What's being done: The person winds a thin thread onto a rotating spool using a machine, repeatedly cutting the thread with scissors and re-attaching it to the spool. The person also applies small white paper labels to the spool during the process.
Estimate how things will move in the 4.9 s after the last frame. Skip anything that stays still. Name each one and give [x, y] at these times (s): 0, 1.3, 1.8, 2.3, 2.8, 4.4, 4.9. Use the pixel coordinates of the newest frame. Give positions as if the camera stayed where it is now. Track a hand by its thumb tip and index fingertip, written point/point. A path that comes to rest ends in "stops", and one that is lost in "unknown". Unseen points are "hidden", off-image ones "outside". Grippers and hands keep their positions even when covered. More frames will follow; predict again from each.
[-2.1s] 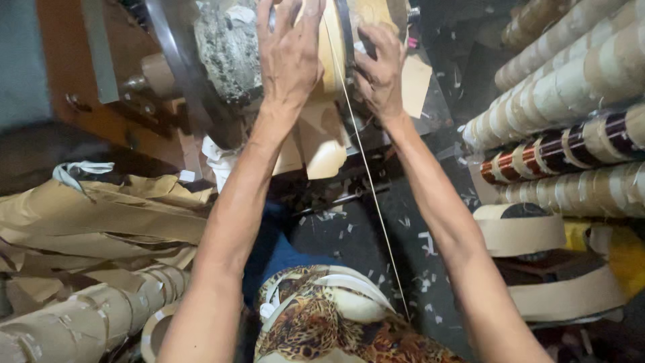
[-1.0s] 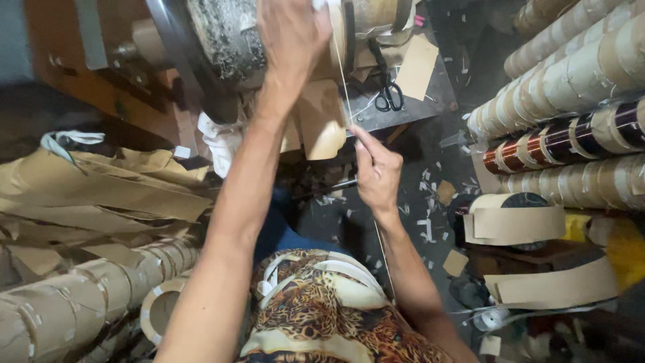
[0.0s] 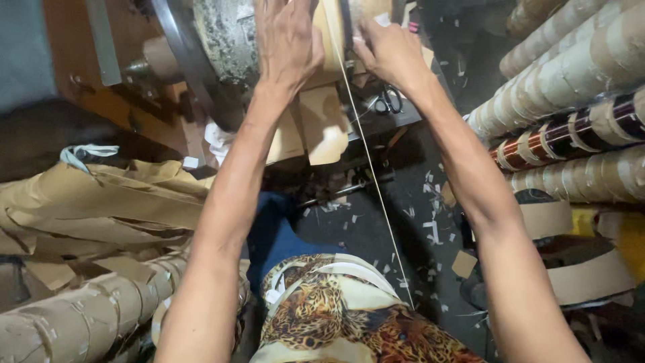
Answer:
paper-covered winding spool: [322, 38] [308, 48] [307, 43] [305, 47] [281, 34] hidden hidden
thin white thread: [373, 173] [337, 105] [366, 191] [366, 191] [366, 191] [374, 154] [382, 171]
right hand: [360, 42]/[368, 28] [347, 118]/[342, 105] [343, 44]/[336, 19] [341, 36]/[343, 27] [326, 55]/[328, 24] [375, 159]/[370, 148] [400, 83]/[396, 66]

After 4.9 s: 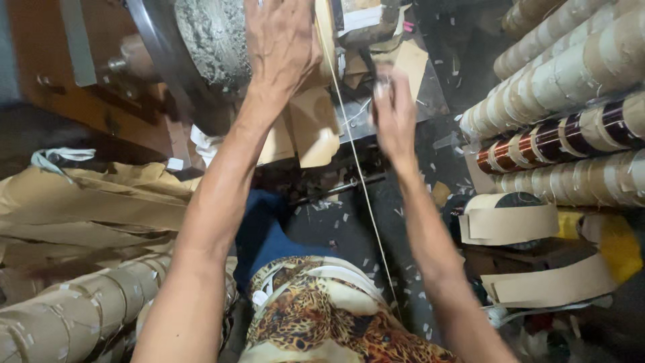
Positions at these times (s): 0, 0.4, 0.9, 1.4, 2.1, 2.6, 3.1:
paper-covered winding spool: hidden [314, 35] [290, 36] [291, 31] [291, 34] [295, 38] [299, 41]
thin white thread: [361, 176] [361, 176] [361, 176] [361, 176] [357, 184] [355, 190] [356, 192]
right hand: [378, 88]/[375, 69] [346, 25]/[361, 15] [328, 21]/outside [329, 13]/outside [373, 199]/[359, 187] [363, 205]/[355, 196] [361, 204]/[354, 196]

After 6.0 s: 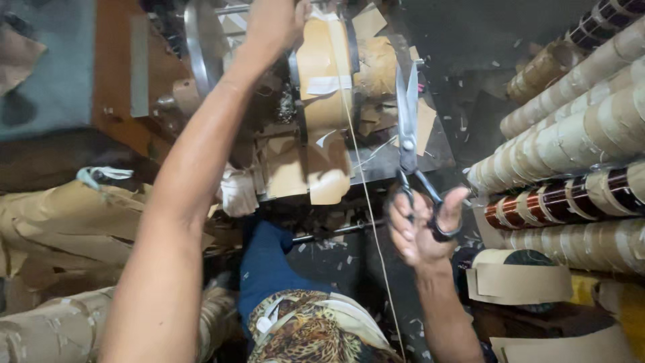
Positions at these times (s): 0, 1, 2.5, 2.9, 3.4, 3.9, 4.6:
black-handled scissors: [409, 153] [426, 133] [358, 100] [406, 142] [387, 142] [359, 120] [358, 117]
large metal handwheel: [204, 61] [204, 61] [204, 61] [210, 71] [216, 82] [200, 60] [200, 60]
right hand: [467, 191]/[409, 211] [430, 195]/[402, 205] [402, 98]/[373, 135] [438, 190]/[400, 202] [432, 172]/[391, 198] [408, 127]/[377, 167] [393, 145]/[378, 175]

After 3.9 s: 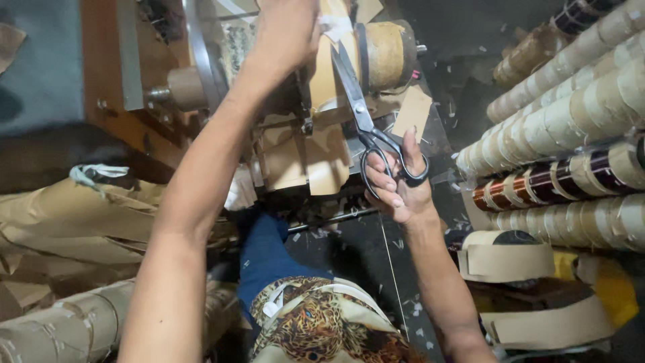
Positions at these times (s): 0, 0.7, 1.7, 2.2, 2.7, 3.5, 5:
black-handled scissors: [363, 119] [363, 116] [372, 125] [365, 117] [423, 126] [370, 120] [393, 135]
paper-covered winding spool: [329, 66] [313, 65] [334, 67] [328, 74] [327, 69] [328, 76] hidden
large metal handwheel: [207, 61] [207, 61] [238, 95] [205, 73] [217, 83] [238, 101] hidden
left hand: [320, 23]/[311, 14] [279, 10]/[278, 9] [243, 18]/[237, 7] [320, 37]/[316, 28] [259, 34]/outside [264, 27]/[257, 24] unknown
right hand: [417, 128]/[386, 169] [402, 147]/[387, 177] [424, 146]/[387, 181] [422, 126]/[386, 165] [456, 167]/[417, 183] [426, 135]/[391, 176] [443, 167]/[405, 195]

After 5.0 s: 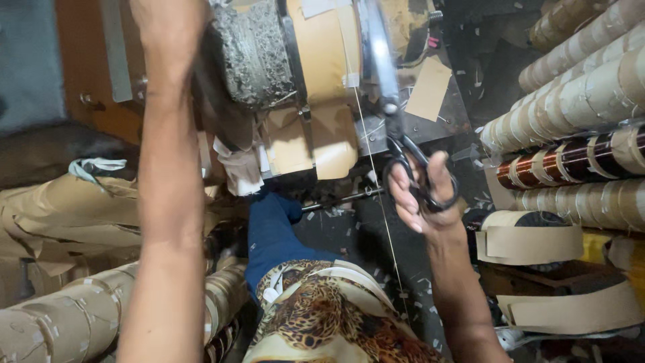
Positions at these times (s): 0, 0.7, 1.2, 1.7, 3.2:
black-handled scissors: [393, 119] [362, 83] [437, 173] [374, 118] [367, 132]
paper-covered winding spool: hidden [325, 57] [322, 60] [322, 60] [313, 52]
large metal handwheel: hidden [194, 72] [194, 72] [194, 72] [184, 85]
thin white thread: [378, 192] [378, 192] [378, 192] [378, 192] [362, 204]
white paper strip: hidden [326, 7] [256, 125] hidden hidden
right hand: [446, 154]/[406, 184] [421, 89]/[387, 137] [437, 175]/[431, 185] [375, 141]/[385, 133] [371, 243]/[363, 235]

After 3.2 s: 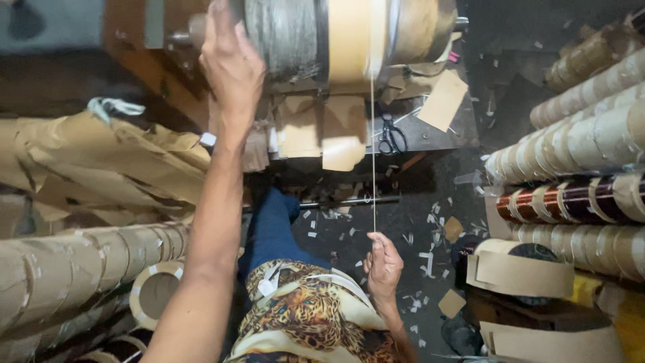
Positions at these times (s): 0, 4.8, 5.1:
right hand: [376, 242]/[369, 234] [380, 231]/[370, 220] [379, 229]/[370, 220]

